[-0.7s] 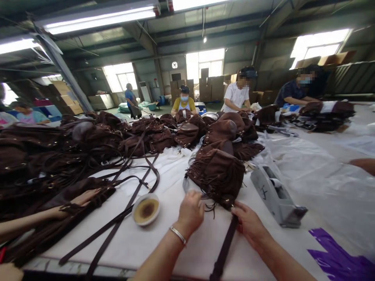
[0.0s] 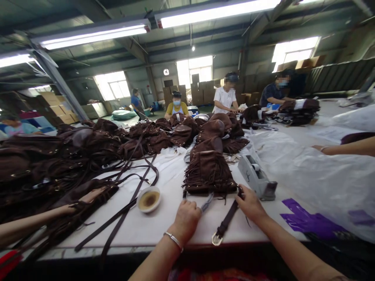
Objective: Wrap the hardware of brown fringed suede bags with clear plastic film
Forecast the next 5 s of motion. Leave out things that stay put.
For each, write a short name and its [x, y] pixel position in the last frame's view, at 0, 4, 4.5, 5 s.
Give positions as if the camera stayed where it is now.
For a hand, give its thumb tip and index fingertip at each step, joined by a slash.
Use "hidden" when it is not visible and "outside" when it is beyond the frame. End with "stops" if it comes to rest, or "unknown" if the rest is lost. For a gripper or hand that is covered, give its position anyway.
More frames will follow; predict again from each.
clear plastic film sleeve: hidden [346, 195] [366, 184] [294, 192]
left hand: [198, 213]/[198, 216] [347, 202]/[341, 203] [361, 196]/[357, 198] [265, 165]/[264, 168]

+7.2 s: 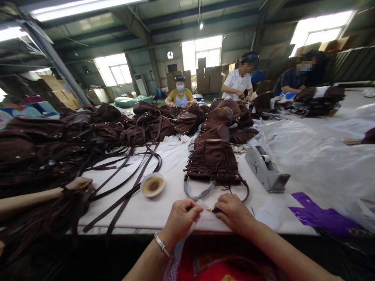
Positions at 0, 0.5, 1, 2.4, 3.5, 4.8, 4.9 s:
clear plastic film sleeve: [186, 232] [188, 238] [191, 238] [197, 230] [222, 209] [231, 198] [231, 197]
left hand: [201, 209]/[199, 218] [210, 208]/[210, 218] [214, 209]/[213, 218] [219, 204]/[221, 217] [225, 202]/[225, 218] [230, 190]/[228, 198] [235, 195]/[230, 198]
right hand: [218, 215]/[217, 213] [223, 204]/[215, 199] [224, 205]/[216, 203] [225, 204]/[231, 209] [227, 201]/[231, 208] [235, 200]/[230, 197] [237, 198]/[234, 197]

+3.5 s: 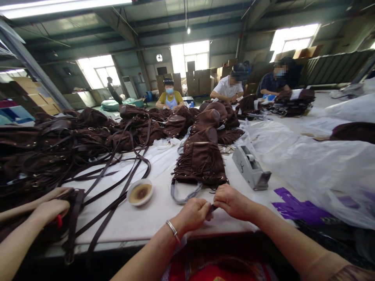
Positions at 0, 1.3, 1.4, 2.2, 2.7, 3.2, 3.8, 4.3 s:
clear plastic film sleeve: [209, 211] [218, 198] [218, 198] [224, 200] [226, 200] [224, 200] [223, 198] [212, 192]
left hand: [212, 203]/[212, 219] [217, 191]/[216, 199] [221, 195]/[218, 198] [215, 212]/[216, 213] [217, 214]/[218, 214] [216, 214]/[217, 215] [218, 212]/[216, 208] [218, 191]/[213, 196]
right hand: [214, 202]/[218, 209] [221, 200]/[217, 198] [224, 198]/[221, 197] [226, 189]/[228, 193] [226, 181]/[229, 186] [228, 190]/[227, 193] [228, 180]/[225, 182] [229, 179]/[228, 180]

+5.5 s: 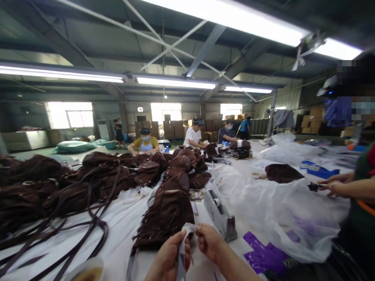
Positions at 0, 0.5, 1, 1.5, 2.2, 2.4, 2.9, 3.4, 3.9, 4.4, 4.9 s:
brown fringed suede bag: [167, 219] [169, 214] [171, 218] [170, 217] [171, 218] [171, 221] [170, 221] [169, 226] [174, 228] [174, 225] [172, 226]
clear plastic film sleeve: [186, 237] [181, 244] [196, 263] [207, 264] [205, 261] [209, 271] outside outside outside outside outside
left hand: [188, 229]/[184, 237] [185, 231]/[182, 239] outside outside outside outside outside/[179, 278] outside outside outside outside
right hand: [194, 226]/[198, 228] [197, 235]/[201, 238] [203, 232]/[205, 237] [202, 238]/[202, 243] [202, 235]/[202, 240] [202, 236]/[203, 241] outside outside outside outside outside

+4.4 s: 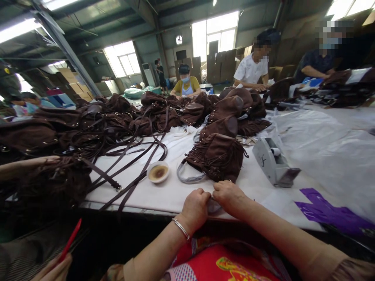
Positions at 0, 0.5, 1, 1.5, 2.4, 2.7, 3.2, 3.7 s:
clear plastic film sleeve: [213, 205] [205, 199] [205, 196] [213, 198] [214, 194] [212, 192] [217, 194] [219, 185]
left hand: [205, 201]/[209, 203] [199, 197]/[199, 200] [206, 192]/[205, 199] [209, 194]/[207, 194] [215, 205]/[214, 201] [218, 202]/[217, 197] [213, 198]/[215, 197] [213, 189]/[215, 191]
right hand: [217, 196]/[218, 200] [208, 195]/[212, 200] [211, 195]/[213, 203] [222, 201]/[222, 203] [216, 202]/[219, 203] [216, 201]/[218, 204] [228, 206]/[224, 209] [226, 197]/[224, 200]

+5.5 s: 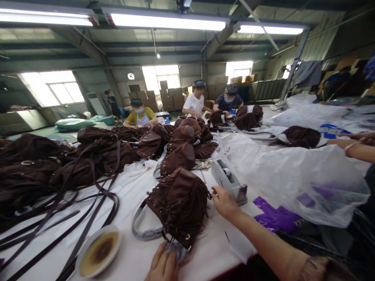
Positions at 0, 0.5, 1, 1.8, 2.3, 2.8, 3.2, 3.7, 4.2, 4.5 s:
clear plastic film sleeve: [175, 251] [168, 250] [160, 250] [163, 249] [163, 249] [161, 251] [173, 260] [181, 263] [179, 257] [169, 258]
flat tan strip: hidden [204, 180] [214, 202] [210, 196] [210, 199] [210, 187] [204, 249] [201, 280] [212, 211] [215, 198]
right hand: [215, 195]/[211, 190] [206, 181]/[206, 182] [222, 207]/[221, 211] [212, 201]/[212, 199] [215, 201]/[213, 200] [217, 193]/[217, 194] [212, 264]/[221, 280] outside [218, 219]/[219, 226] [219, 198]/[217, 196]

